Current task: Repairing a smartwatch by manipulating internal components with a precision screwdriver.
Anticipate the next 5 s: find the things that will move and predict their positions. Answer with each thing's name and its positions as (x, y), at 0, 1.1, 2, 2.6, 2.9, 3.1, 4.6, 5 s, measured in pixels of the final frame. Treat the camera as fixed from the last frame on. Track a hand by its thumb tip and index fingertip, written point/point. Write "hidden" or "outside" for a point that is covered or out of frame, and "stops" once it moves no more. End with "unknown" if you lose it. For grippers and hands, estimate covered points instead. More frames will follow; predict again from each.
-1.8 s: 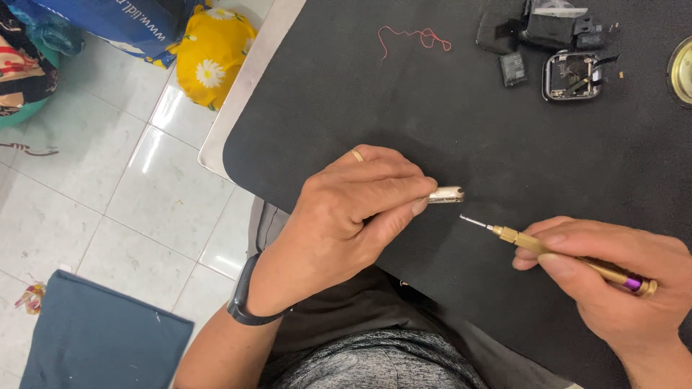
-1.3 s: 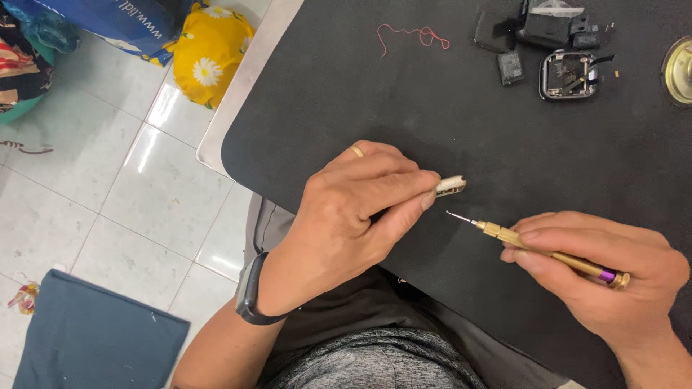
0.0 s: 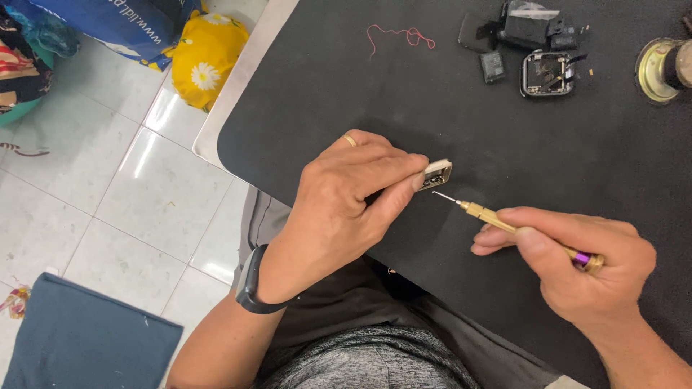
gold precision screwdriver: (518, 229) (515, 226) (513, 224) (506, 226) (499, 232) (497, 233) (484, 230) (478, 227)
right hand: (522, 225)/(503, 216) (520, 211)/(501, 212) (504, 223)/(503, 218) (492, 222)/(498, 229) (487, 222)/(493, 219) (483, 221)/(487, 228) (485, 224)/(485, 231) (481, 220)/(481, 225)

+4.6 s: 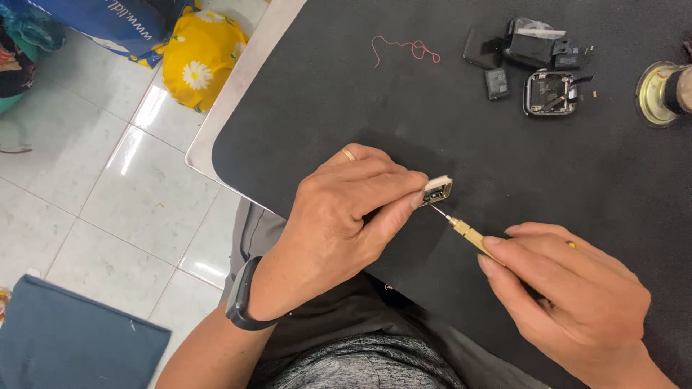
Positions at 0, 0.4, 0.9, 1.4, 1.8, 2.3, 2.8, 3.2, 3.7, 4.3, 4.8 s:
gold precision screwdriver: (489, 249) (482, 244) (498, 241) (500, 243) (503, 240) (503, 239) (500, 237) (501, 233) (507, 233) (510, 233) (513, 234)
right hand: (489, 242)/(489, 250) (485, 238)/(486, 243) (513, 241)/(502, 243) (517, 245)/(506, 251) (509, 235)/(511, 250) (508, 233)/(510, 253) (512, 232)/(510, 257) (510, 230)/(509, 247) (505, 229)/(510, 238) (505, 231)/(514, 237) (508, 229)/(521, 238)

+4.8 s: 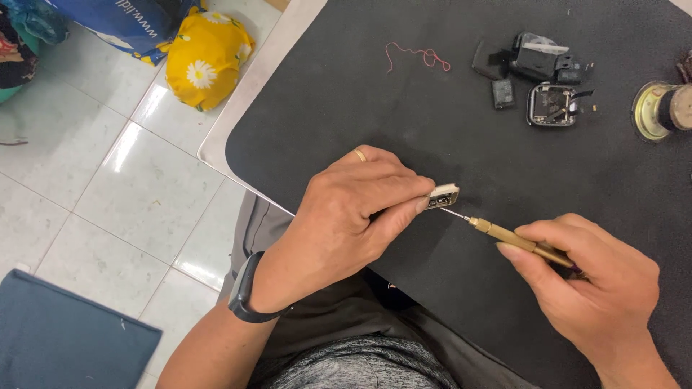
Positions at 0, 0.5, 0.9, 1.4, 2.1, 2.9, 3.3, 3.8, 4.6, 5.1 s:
gold precision screwdriver: (512, 239) (519, 239) (526, 239) (530, 246) (537, 246) (529, 248) (530, 240) (522, 235) (523, 237) (522, 241)
left hand: (429, 200)/(438, 186) (429, 201)/(438, 189) (430, 198)/(437, 190) (429, 198)/(437, 194) (432, 199)/(440, 192) (433, 199)/(440, 192) (430, 198)/(439, 188) (444, 203)/(437, 195) (466, 221)/(463, 217) (464, 219)/(468, 222)
right hand: (508, 234)/(520, 243) (513, 238)/(532, 237) (513, 238)/(533, 238) (519, 245)/(543, 241) (519, 248)/(552, 248) (515, 249)/(544, 246) (520, 241)/(541, 232) (520, 237)/(527, 229) (520, 241)/(528, 230) (513, 246)/(526, 236)

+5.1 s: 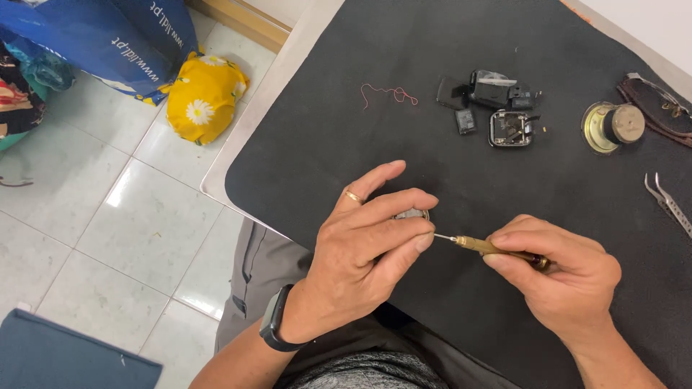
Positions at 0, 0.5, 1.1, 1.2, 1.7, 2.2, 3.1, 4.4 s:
gold precision screwdriver: (492, 249) (496, 248) (501, 249) (501, 249) (502, 249) (503, 247) (508, 233) (516, 226)
left hand: (426, 230)/(433, 233) (428, 232)/(433, 237) (433, 233)/(435, 239) (434, 232)/(438, 240) (432, 233)/(443, 232) (427, 227)/(439, 228) (410, 229)/(402, 209) (401, 214)/(406, 211)
right hand: (485, 254)/(495, 244) (499, 250)/(504, 242) (501, 254)/(509, 242) (501, 254)/(511, 241) (501, 256)/(511, 240) (504, 250)/(511, 240) (519, 230)/(511, 223) (528, 240)/(500, 215)

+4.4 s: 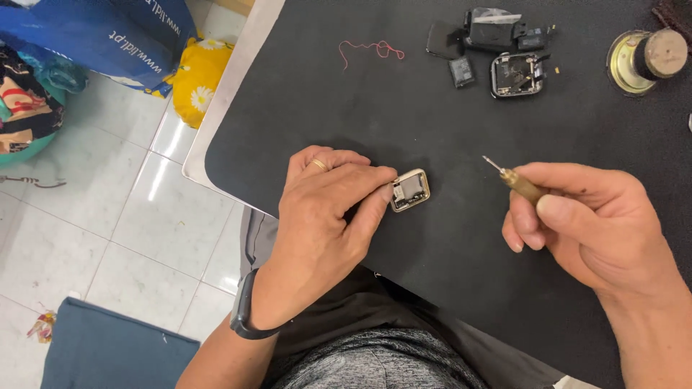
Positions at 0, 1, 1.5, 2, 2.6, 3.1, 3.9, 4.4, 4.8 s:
gold smartwatch case: (409, 190) (369, 182) (363, 187) (353, 187) (354, 195) (365, 176) (358, 185) stops
gold precision screwdriver: (526, 188) (507, 192) (481, 219) (474, 223) (475, 221) (489, 213) (435, 221) (429, 219) (428, 218)
left hand: (388, 184)/(393, 181) (351, 187)/(361, 172) (351, 192)/(355, 177) (344, 191)/(343, 179) (345, 199)/(346, 194) (356, 171)/(355, 173) (345, 194)/(347, 178) (344, 192)/(345, 176) (343, 186)/(345, 172)
right hand: (540, 203)/(507, 178) (519, 199)/(509, 181) (473, 206)/(475, 201) (468, 210)/(473, 209) (469, 208)/(472, 206) (483, 201)/(482, 199) (439, 210)/(437, 216) (435, 208)/(431, 215) (433, 208)/(429, 213)

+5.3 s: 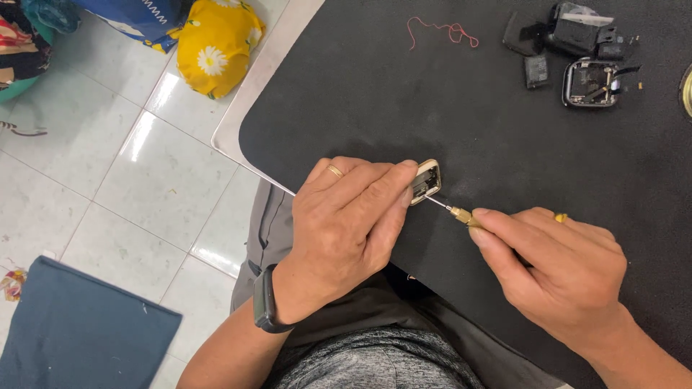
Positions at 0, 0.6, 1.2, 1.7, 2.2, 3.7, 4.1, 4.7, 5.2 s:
left hand: (405, 181)/(413, 167) (407, 184)/(412, 167) (408, 184)/(415, 168) (406, 184)/(413, 168) (407, 186)/(413, 170) (410, 190)/(420, 190) (408, 193)/(419, 191) (406, 192)/(421, 188) (414, 197)/(428, 184)

